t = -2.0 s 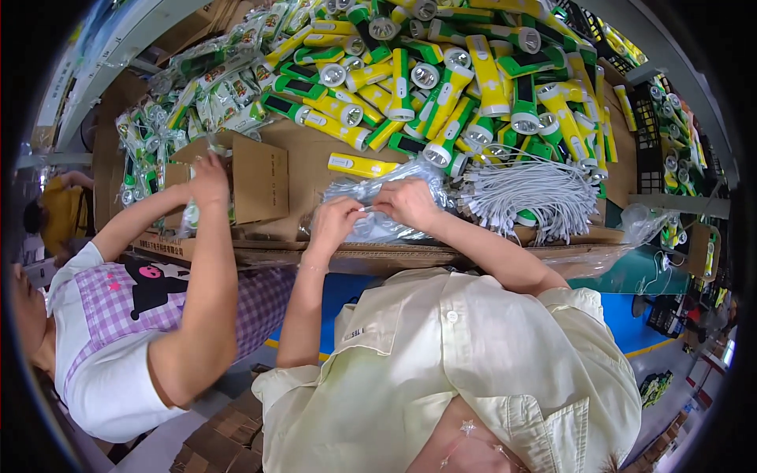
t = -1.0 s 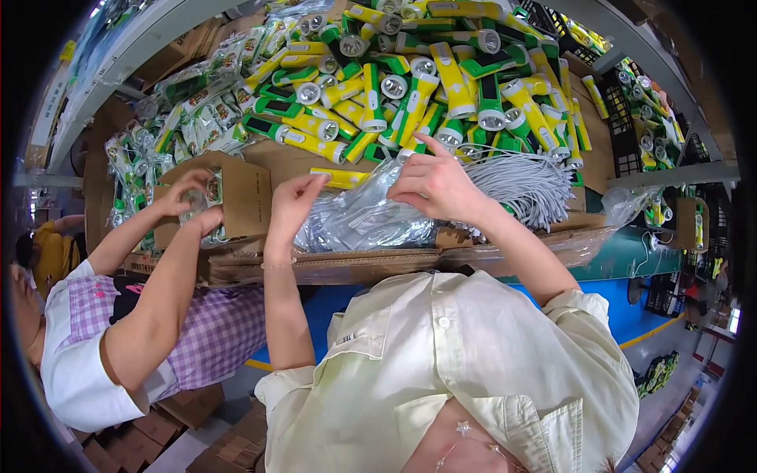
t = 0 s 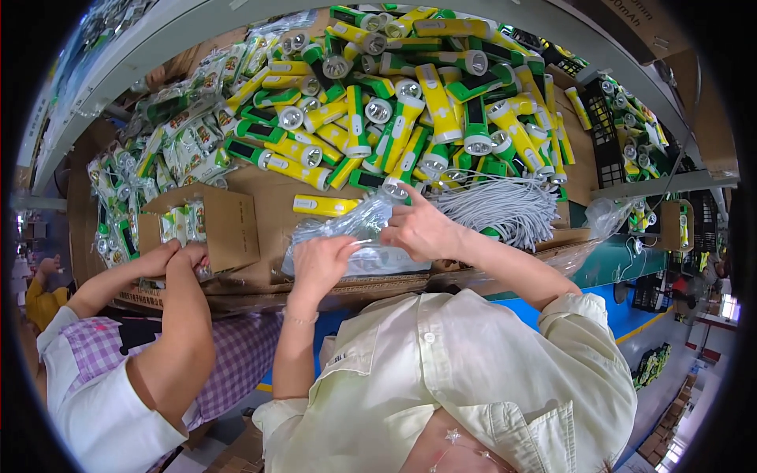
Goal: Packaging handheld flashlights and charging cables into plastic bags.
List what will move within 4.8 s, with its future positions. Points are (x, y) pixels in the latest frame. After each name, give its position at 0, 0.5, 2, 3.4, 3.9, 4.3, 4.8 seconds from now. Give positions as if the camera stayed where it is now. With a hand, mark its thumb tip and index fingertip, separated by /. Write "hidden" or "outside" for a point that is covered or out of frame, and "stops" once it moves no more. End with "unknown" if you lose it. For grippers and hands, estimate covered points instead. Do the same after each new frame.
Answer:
yellow and green flashlight: hidden hidden (359, 253) (373, 239) (374, 235) (367, 239) (376, 240)
white charging cable: hidden hidden hidden hidden (316, 238) (360, 216) (361, 226)
left hand: (358, 246)/(351, 244) (350, 248)/(344, 242) (333, 241)/(334, 233) (333, 245)/(337, 257) (334, 236)/(335, 251) (333, 236)/(335, 253) (342, 246)/(342, 243)
right hand: (395, 242)/(388, 240) (389, 243)/(382, 241) (384, 242)/(359, 231) (479, 173)/(482, 173) (362, 205)/(356, 198) (385, 219)/(384, 217) (402, 214)/(404, 209)

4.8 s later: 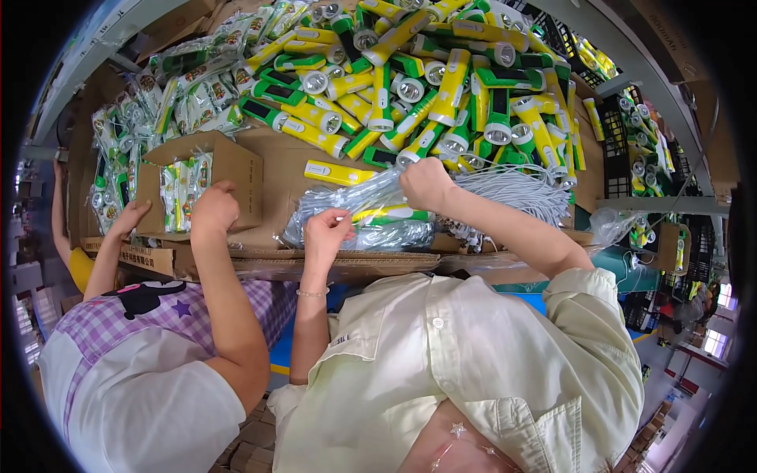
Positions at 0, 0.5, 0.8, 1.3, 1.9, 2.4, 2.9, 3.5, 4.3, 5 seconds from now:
clear plastic bag: (373, 201) (374, 205) (373, 208) (284, 162) hidden hidden hidden hidden hidden hidden
yellow and green flashlight: (386, 215) (385, 216) (385, 210) (286, 162) hidden hidden hidden hidden hidden hidden
clear plastic bag: hidden hidden hidden hidden (350, 215) (367, 210) (376, 197) (356, 202) (388, 182) (382, 193)
yellow and green flashlight: (450, 86) (450, 86) (450, 86) (450, 86) (450, 86) (450, 86) (450, 86) (450, 86) (371, 216) (394, 214)
left hand: (351, 216)/(350, 214) (343, 221)/(347, 213) (337, 212)/(339, 213) (224, 162)/(224, 164) (284, 180)/(282, 173) (360, 210)/(358, 204) (355, 218)/(352, 212) (311, 217)/(304, 217) (347, 211)/(344, 217) (347, 221)/(346, 209)
right hand: (415, 192)/(417, 188) (394, 194)/(410, 186) (341, 217)/(341, 203) (374, 163)/(379, 140) (354, 219)/(352, 214) (369, 204)/(371, 201) (415, 213)/(408, 211) (436, 180)/(425, 169) (382, 221)/(362, 197) (385, 220)/(384, 209)

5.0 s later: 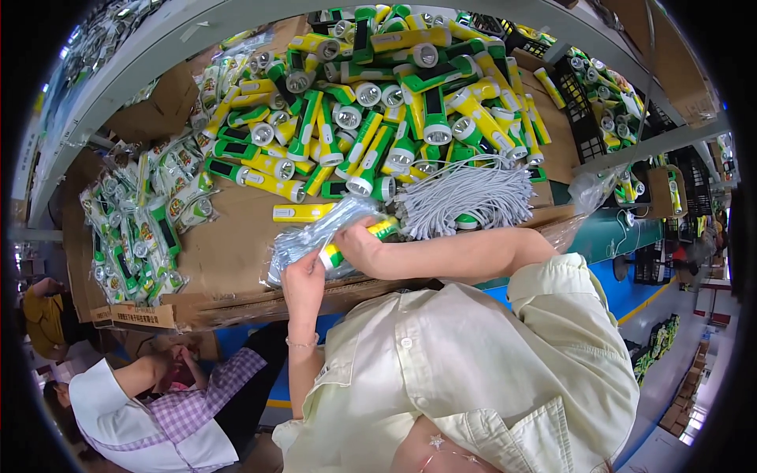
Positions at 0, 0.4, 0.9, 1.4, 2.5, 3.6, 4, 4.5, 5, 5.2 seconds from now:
clear plastic bag: (341, 225) (344, 232) (344, 234) (337, 230) (305, 252) (148, 202) stops
yellow and green flashlight: (358, 241) (351, 243) (349, 244) (336, 249) (314, 247) (148, 202) stops
white charging cable: hidden hidden (428, 170) (312, 253) hidden hidden hidden hidden hidden hidden
clear plastic bag: hidden hidden hidden hidden hidden (323, 252) (318, 254) (328, 254) (335, 232) (330, 232)
left hand: (315, 258)/(313, 247) (306, 248)/(307, 265) (308, 246)/(309, 266) (310, 243)/(317, 245) (289, 255)/(286, 256) (316, 270)/(311, 261) (313, 267)/(305, 256) (323, 247)/(320, 241) (327, 250)/(322, 245) (311, 248)/(307, 246)
right hand: (354, 247)/(351, 238) (455, 168)/(454, 167) (443, 158)/(447, 152) (337, 245)/(333, 240) (331, 220)/(331, 214) (330, 252)/(325, 248) (328, 250)/(324, 244) (333, 245)/(330, 241) (371, 243)/(358, 241) (377, 242)/(368, 240)

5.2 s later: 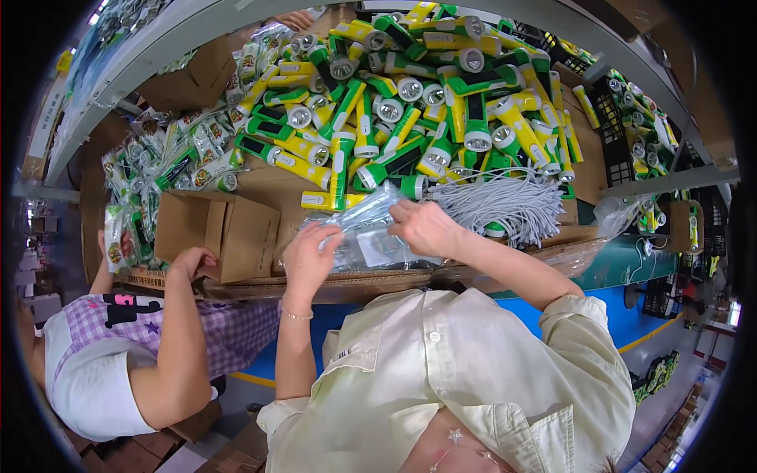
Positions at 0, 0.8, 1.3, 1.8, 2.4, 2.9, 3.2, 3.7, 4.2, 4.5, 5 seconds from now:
clear plastic bag: (361, 220) (358, 231) (362, 239) (357, 218) (370, 228) (367, 235) (370, 226) (371, 236) (367, 242) (336, 225) (236, 125)
yellow and green flashlight: (341, 169) (344, 179) (370, 224) (369, 227) (378, 237) (367, 242) (376, 241) (376, 237) (366, 240) (341, 224) (240, 124)
white charging cable: hidden hidden hidden hidden hidden (320, 246) (369, 228) hidden hidden hidden hidden
left hand: (340, 234)/(335, 231) (324, 244)/(317, 247) (332, 233)/(330, 234) (328, 237)/(326, 227) (333, 242)/(335, 255) (336, 238)/(340, 240) (342, 241)/(340, 235) (335, 242)/(336, 241) (330, 240)/(333, 238) (284, 224)/(285, 227) (185, 122)/(189, 121)
right hand: (406, 237)/(397, 234) (344, 165)/(333, 160) (375, 231)/(349, 210) (385, 229)/(381, 221) (483, 177)/(482, 174) (350, 229)/(344, 223) (403, 228)/(404, 226) (332, 243)/(335, 233) (337, 236)/(332, 224) (379, 202)/(379, 195) (391, 171)/(392, 156)

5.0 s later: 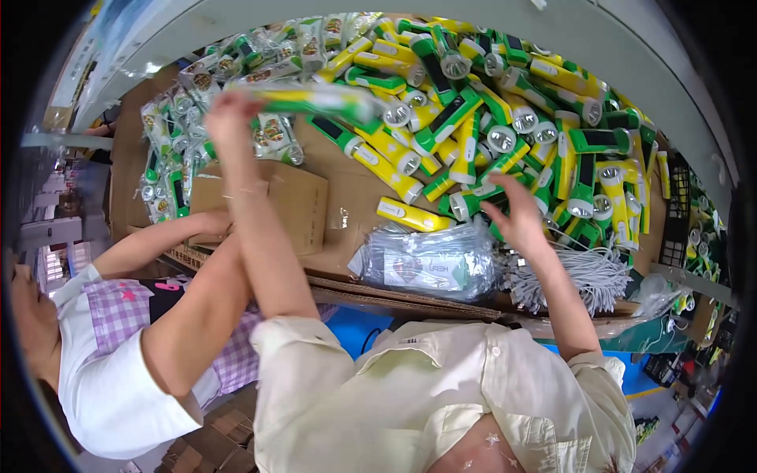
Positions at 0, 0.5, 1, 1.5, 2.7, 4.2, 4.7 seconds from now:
clear plastic bag: (305, 102) (222, 141) (222, 141) hidden hidden hidden hidden
yellow and green flashlight: (310, 102) (222, 141) (222, 141) hidden hidden hidden hidden
clear plastic bag: hidden (409, 261) (414, 254) (432, 269) (420, 249) (431, 251) (451, 250)
yellow and green flashlight: (467, 148) (467, 148) (467, 148) (467, 148) (467, 148) (464, 256) (455, 257)
left hand: (241, 93)/(247, 91) (383, 214)/(379, 208) (394, 252)/(393, 250) (428, 273)/(422, 267) (364, 264)/(358, 264) (417, 266)/(411, 259) (411, 260)/(405, 256)
right hand: (483, 205)/(488, 189) (430, 254)/(427, 244) (418, 249)/(417, 245) (437, 271)/(436, 269) (478, 196)/(472, 188) (444, 266)/(445, 259) (569, 245)/(570, 240)

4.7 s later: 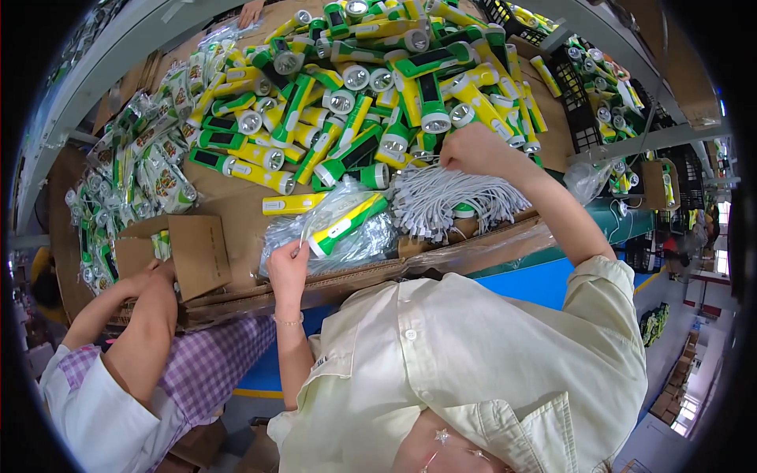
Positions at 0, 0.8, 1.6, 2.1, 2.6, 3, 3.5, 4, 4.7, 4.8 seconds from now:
clear plastic bag: (341, 219) (334, 223) (313, 232) (313, 232) (208, 163) hidden hidden hidden hidden hidden
yellow and green flashlight: (349, 225) (343, 228) (326, 230) (315, 230) (212, 164) hidden hidden hidden hidden hidden
clear plastic bag: hidden hidden hidden hidden hidden hidden (316, 236) (324, 236) (327, 223) (322, 220)
left hand: (307, 241)/(304, 241) (307, 238)/(303, 237) (279, 245)/(278, 244) (276, 232)/(274, 230) (148, 163)/(148, 166) (158, 148)/(148, 150) (303, 238)/(299, 230) (312, 236)/(304, 228) (322, 248)/(313, 243) (325, 243)/(317, 238)
right hand: (454, 167)/(452, 163) (372, 207)/(370, 205) (329, 211)/(321, 203) (292, 223)/(290, 215) (339, 173)/(334, 149) (336, 227)/(329, 215) (321, 228)/(320, 224) (318, 231)/(313, 230) (375, 229)/(361, 229) (366, 234)/(351, 234)

